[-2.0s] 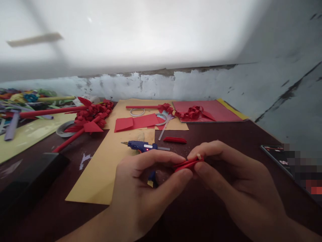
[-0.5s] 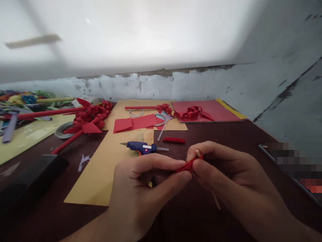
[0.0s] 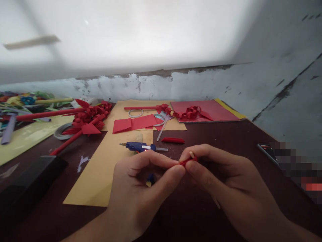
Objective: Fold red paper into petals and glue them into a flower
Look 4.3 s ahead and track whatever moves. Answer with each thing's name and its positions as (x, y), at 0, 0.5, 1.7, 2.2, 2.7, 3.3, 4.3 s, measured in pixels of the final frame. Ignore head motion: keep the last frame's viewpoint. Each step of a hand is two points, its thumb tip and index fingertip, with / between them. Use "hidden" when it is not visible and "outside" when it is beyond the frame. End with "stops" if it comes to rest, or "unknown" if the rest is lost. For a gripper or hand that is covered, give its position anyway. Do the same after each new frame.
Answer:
thin wooden stick: (193, 157) (204, 163) (224, 163) (222, 162) (220, 163) (227, 159) (209, 177)
folded red paper petal: (186, 162) (178, 152) (188, 163) (184, 166) (184, 165) (181, 163) (175, 169)
left hand: (181, 166)/(179, 168) (172, 157)/(170, 162) (179, 166)/(179, 173) (185, 172)/(181, 162) (183, 170)/(180, 167) (180, 166)/(179, 164) (176, 169)/(181, 171)
right hand: (184, 161)/(183, 166) (181, 160)/(175, 160) (190, 157)/(189, 162) (190, 157)/(190, 164) (189, 157)/(188, 162) (188, 159)/(188, 166) (192, 171)/(184, 172)

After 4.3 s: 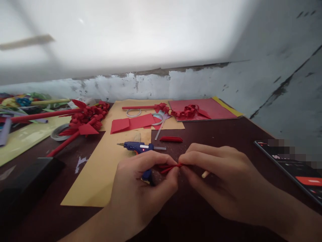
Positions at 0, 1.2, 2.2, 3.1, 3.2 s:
thin wooden stick: (205, 175) (187, 142) hidden (181, 129) (181, 129)
folded red paper petal: (171, 167) (155, 157) (154, 167) (157, 171) (156, 168)
left hand: (173, 167)/(178, 170) (162, 159)/(163, 159) (162, 167)/(162, 171) (167, 170)/(167, 175) (166, 167)/(165, 172)
right hand: (188, 169)/(180, 171) (185, 143)/(181, 145) (170, 120)/(170, 116) (166, 125)/(166, 121) (169, 128)/(166, 127)

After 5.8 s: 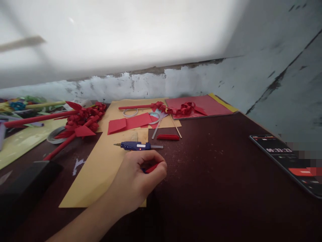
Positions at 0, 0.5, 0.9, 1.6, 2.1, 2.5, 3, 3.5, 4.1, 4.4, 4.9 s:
folded red paper petal: (151, 168) (147, 165) (148, 164) (148, 163) (154, 163) (160, 162) (170, 157) stops
left hand: (164, 165)/(164, 175) (161, 158)/(162, 169) (155, 149)/(158, 159) (162, 157)/(165, 166) (165, 157)/(165, 173) (164, 148)/(168, 153) (167, 151)/(166, 153) (166, 149)/(167, 153) (176, 160)/(175, 159) (178, 160)/(175, 157) (172, 154)/(172, 154)

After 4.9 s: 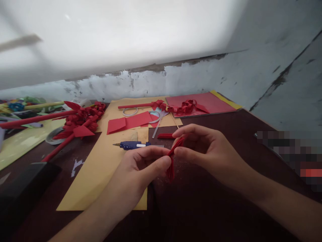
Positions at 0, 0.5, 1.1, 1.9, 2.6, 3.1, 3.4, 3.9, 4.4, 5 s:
folded red paper petal: (173, 158) (173, 157) (171, 157) (173, 160) (171, 158) (166, 155) (165, 155) (162, 153) (158, 151) (127, 127)
folded red paper petal: hidden hidden hidden hidden hidden (170, 161) (170, 160) (184, 163) (180, 163) (180, 163)
folded red paper petal: hidden hidden hidden hidden hidden hidden hidden (185, 162) (192, 159) (200, 160)
left hand: (173, 155)/(173, 154) (176, 157)/(175, 156) (173, 154)/(174, 152) (170, 155)/(178, 161) (169, 156)/(173, 161) (165, 154)/(167, 161) (164, 153)/(164, 162) (161, 154)/(163, 157) (158, 151)/(159, 157) (133, 131)/(129, 132)
right hand: (172, 157)/(173, 138) (172, 153)/(175, 142) (174, 150)/(173, 139) (170, 154)/(171, 145) (169, 150)/(172, 145) (169, 154)/(170, 145) (170, 153)/(170, 146) (182, 155)/(181, 153) (186, 146)/(185, 148) (186, 136)/(191, 141)

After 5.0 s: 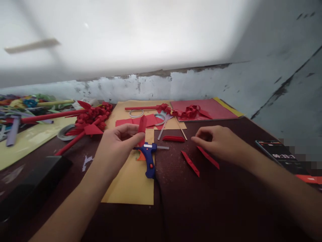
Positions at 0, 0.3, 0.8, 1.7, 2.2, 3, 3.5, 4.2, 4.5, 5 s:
blue hot glue gun: (148, 151) (145, 149) (140, 148) (144, 137) (146, 132) (156, 140) (154, 143) (173, 117) (166, 129) (162, 136)
folded red paper petal: (142, 128) (141, 158) (136, 196) (138, 185) (136, 179) (117, 141) (117, 141) (115, 143) stops
left hand: (149, 132)/(143, 133) (139, 161)/(138, 170) (128, 194)/(125, 209) (132, 181)/(138, 185) (131, 179)/(130, 190) (138, 142)/(132, 140) (141, 138)/(135, 143) (135, 140)/(132, 146) (127, 147)/(122, 155) (123, 147)/(120, 146)
right hand: (192, 139)/(197, 144) (151, 163)/(163, 167) (140, 162)/(147, 153) (145, 150)/(148, 142) (145, 141)/(151, 137) (158, 156)/(171, 148) (155, 160)/(167, 150) (168, 133)/(184, 130) (166, 144)/(179, 137) (162, 150)/(174, 143)

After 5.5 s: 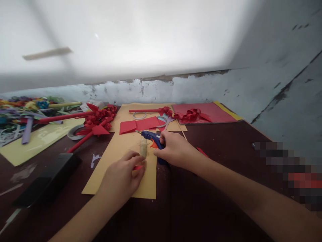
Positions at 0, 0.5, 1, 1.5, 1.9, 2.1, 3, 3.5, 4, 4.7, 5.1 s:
blue hot glue gun: (153, 138) (152, 140) (163, 126) (187, 126) (192, 130) (187, 130) (169, 110) (195, 118) (200, 130) (195, 138) (199, 136)
folded red paper petal: (138, 167) (141, 173) (143, 172) (142, 155) (146, 135) (137, 139) (141, 146) (142, 149) (145, 149) (175, 158) (176, 155)
left hand: (141, 164)/(145, 162) (139, 168)/(144, 161) (140, 169)/(145, 161) (145, 159)/(144, 161) (146, 139)/(146, 148) (142, 137)/(141, 144) (134, 137)/(131, 140) (149, 154)/(140, 161) (151, 151)/(146, 153) (171, 156)/(171, 154) (173, 156)/(172, 164)
right hand: (153, 150)/(161, 147) (154, 148)/(156, 142) (164, 137)/(167, 130) (184, 136)/(195, 133) (186, 138)/(199, 137) (183, 139)/(196, 138) (167, 118)/(172, 115) (187, 121)/(192, 131) (189, 135)/(192, 144) (179, 148)/(186, 155) (181, 147)/(186, 150)

